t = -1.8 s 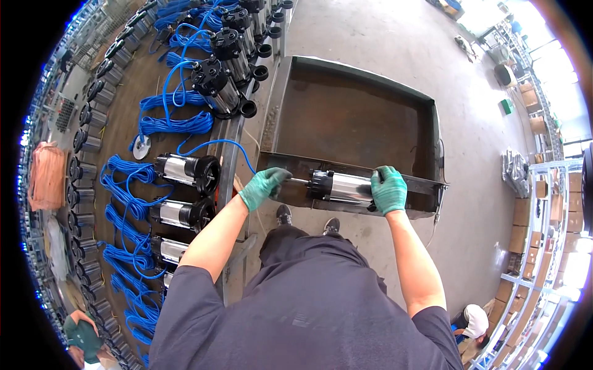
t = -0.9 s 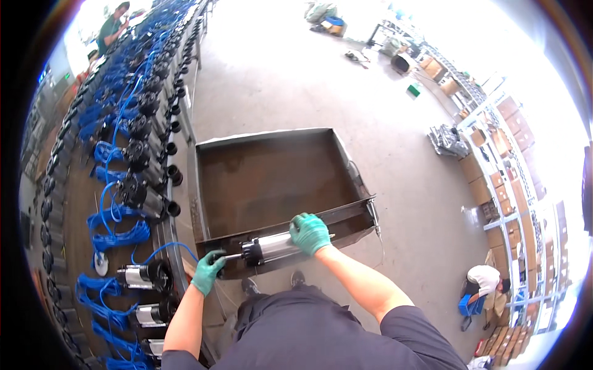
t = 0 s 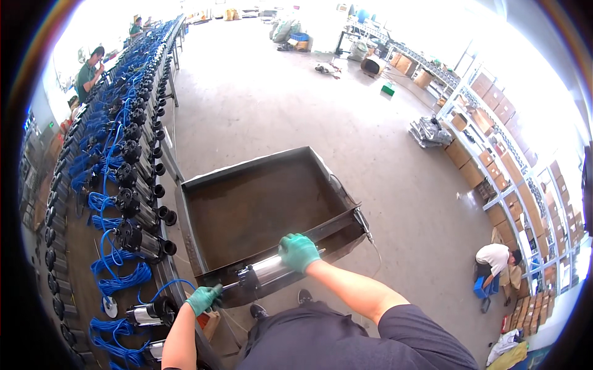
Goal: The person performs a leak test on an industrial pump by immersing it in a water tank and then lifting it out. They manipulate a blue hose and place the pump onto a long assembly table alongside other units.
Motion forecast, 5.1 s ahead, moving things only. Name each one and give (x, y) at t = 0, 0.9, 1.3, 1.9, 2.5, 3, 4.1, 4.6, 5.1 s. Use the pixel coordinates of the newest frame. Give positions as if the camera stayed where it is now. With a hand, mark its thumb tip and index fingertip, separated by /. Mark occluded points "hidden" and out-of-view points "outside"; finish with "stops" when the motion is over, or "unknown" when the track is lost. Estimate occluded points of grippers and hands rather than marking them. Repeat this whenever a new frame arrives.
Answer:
steel and black submersible pump: (267, 270) (268, 271) (268, 271) (268, 271) (267, 271) (267, 270) (279, 266) (279, 266) (269, 271)
metal air nozzle on thin hose: (363, 223) (363, 223) (363, 223) (363, 223) (363, 223) (363, 223) (362, 222) (289, 273) (217, 315)
left hand: (222, 291)/(220, 296) (212, 281)/(219, 291) (216, 286)/(220, 290) (221, 297)/(224, 290) (222, 301)/(219, 298) (216, 299)/(211, 294) (212, 306)/(201, 296) (269, 270)/(252, 254) (193, 292)/(202, 296)
right hand: (280, 246)/(284, 247) (280, 247)/(284, 248) (279, 248)/(283, 247) (279, 248)/(283, 248) (278, 251)/(281, 249) (275, 252)/(278, 250) (360, 231)/(367, 230) (285, 277)/(284, 271) (280, 256)/(279, 251)

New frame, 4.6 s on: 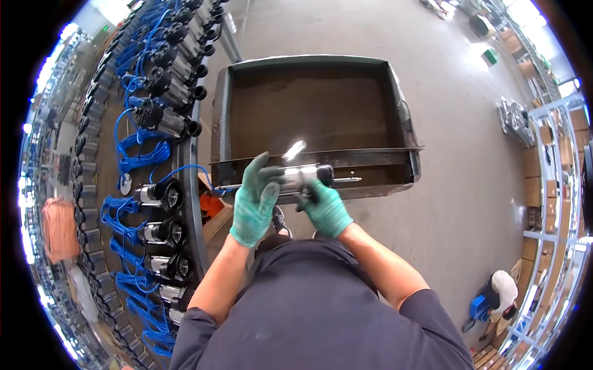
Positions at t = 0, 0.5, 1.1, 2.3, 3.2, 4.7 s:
steel and black submersible pump: (298, 179) (286, 181) (292, 183) (287, 182) (287, 179) (342, 121)
blue pump cable with coiled end: (183, 167) (183, 167) (183, 167) (183, 167) (183, 167) (210, 159)
metal tube fitting with air valve: (229, 188) (229, 188) (229, 188) (229, 188) (229, 188) (274, 113)
metal air nozzle on thin hose: (304, 192) (217, 211) (216, 204) (215, 209) (413, 169) (425, 170)
left hand: (274, 182)/(265, 157) (204, 181)/(211, 187) (218, 180)/(222, 189) (211, 178)/(215, 184) (277, 199)/(275, 189) (226, 155)/(220, 157)
right hand: (299, 195)/(301, 188) (303, 169)/(306, 162) (312, 163)/(312, 161) (307, 166)/(308, 161) (412, 186)/(418, 186) (389, 110)/(385, 110)

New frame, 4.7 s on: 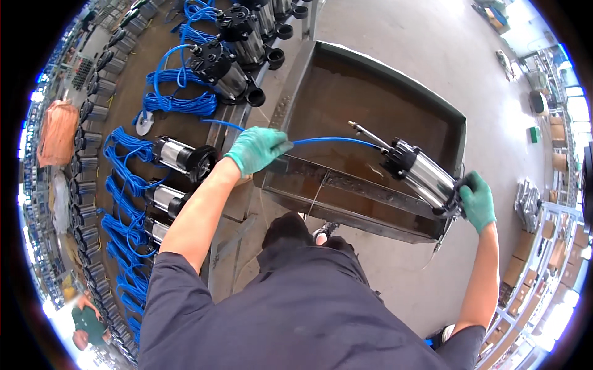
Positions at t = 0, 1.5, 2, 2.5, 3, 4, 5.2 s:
steel and black submersible pump: (424, 176) (364, 142) stops
metal tube fitting with air valve: (371, 136) (319, 129) stops
left hand: (289, 147)/(281, 145) (311, 142)/(303, 148) (308, 139)/(298, 145) stops
right hand: (465, 189)/(462, 186) (429, 183)/(429, 178) (430, 181)/(432, 182) stops

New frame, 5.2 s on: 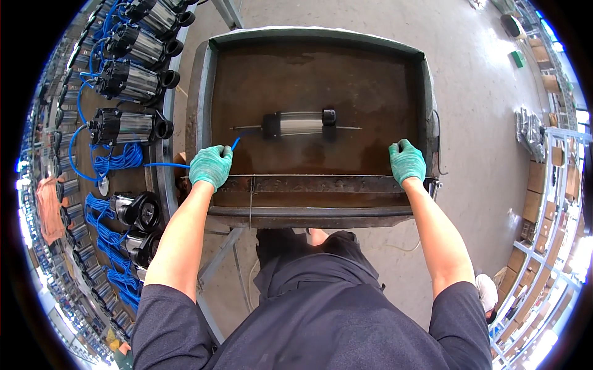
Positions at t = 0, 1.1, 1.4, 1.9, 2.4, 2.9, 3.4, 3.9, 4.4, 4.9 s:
steel and black submersible pump: (300, 123) (300, 123) (300, 123) (299, 124) (302, 129) (303, 129) (290, 158) (280, 211) (283, 208) (283, 206)
blue pump cable with coiled end: (193, 166) (194, 167) (199, 166) (208, 167) (211, 167) (211, 165) (177, 150) (163, 198) (191, 213) (174, 197)
metal tube fitting with air valve: (246, 128) (246, 128) (246, 128) (246, 128) (250, 132) (255, 131) (225, 157) (217, 203) (224, 194) (229, 196)
left hand: (228, 146)/(224, 154) (228, 146)/(225, 155) (230, 146)/(227, 157) (234, 148)/(231, 159) (237, 148)/(232, 157) (236, 146)/(231, 149) (159, 161)/(164, 165) (149, 218)/(151, 215) (218, 227)/(207, 212) (215, 197)/(215, 195)
right hand: (395, 144)/(399, 149) (395, 143)/(400, 148) (397, 143)/(402, 146) (341, 112)/(349, 105) (332, 129)/(341, 117) (332, 125)/(343, 110) (357, 140)/(367, 127) (328, 200)/(338, 186) (324, 204)/(334, 188) (321, 204)/(319, 193)

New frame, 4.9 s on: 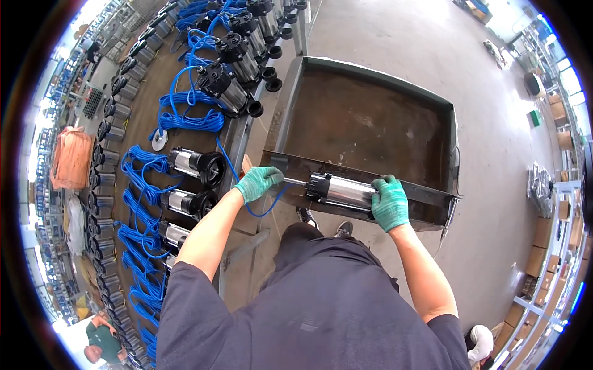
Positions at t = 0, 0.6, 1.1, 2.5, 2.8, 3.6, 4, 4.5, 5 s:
blue pump cable with coiled end: (233, 174) (233, 174) (233, 174) (233, 174) (233, 174) (233, 174) (233, 174) (233, 174) (243, 189)
metal tube fitting with air valve: (293, 181) (293, 183) (292, 182) (274, 167) stops
left hand: (283, 177)/(281, 177) (281, 176)/(283, 174) (283, 191)/(283, 178) (258, 155)/(258, 172) (279, 171)/(276, 172) (316, 203)/(307, 176) (316, 202)/(307, 174) (320, 203)/(311, 175) (276, 191)/(265, 189)
right hand: (375, 195)/(375, 186) (377, 195)/(375, 187) (378, 195)/(376, 187) (376, 196)/(375, 187) (378, 187)/(379, 178) (392, 209)/(390, 211) (390, 213)/(397, 212) (401, 205)/(395, 200) (390, 213)/(389, 202)

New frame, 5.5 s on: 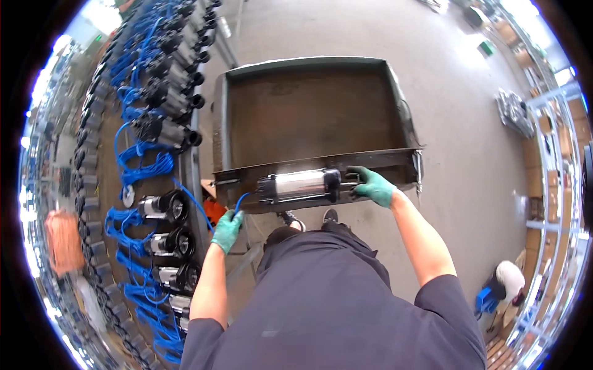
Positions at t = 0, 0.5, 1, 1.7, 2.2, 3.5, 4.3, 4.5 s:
steel and black submersible pump: (299, 185) (322, 183) (360, 177) (363, 175) (297, 184) (342, 129) (242, 148) (193, 160)
blue pump cable with coiled end: (211, 224) (211, 195) (258, 179) (258, 185) (200, 229) (209, 157) (145, 167) (142, 159)
metal tube plug fitting: (350, 185) (409, 164) (417, 167) (417, 167) (417, 167) hidden hidden hidden
left hand: (242, 212)/(242, 217) (247, 200)/(245, 201) (312, 183)/(314, 174) (313, 183)/(311, 175) (228, 190)/(224, 193) (208, 160)/(208, 165) (140, 174)/(139, 175) (134, 167)/(134, 163)
right hand: (356, 187)/(347, 175) (405, 176)/(408, 175) (393, 175)/(400, 170) (378, 174)/(382, 173) (332, 180)/(330, 169) (355, 150)/(347, 137) (242, 143)/(243, 136) (187, 155)/(195, 149)

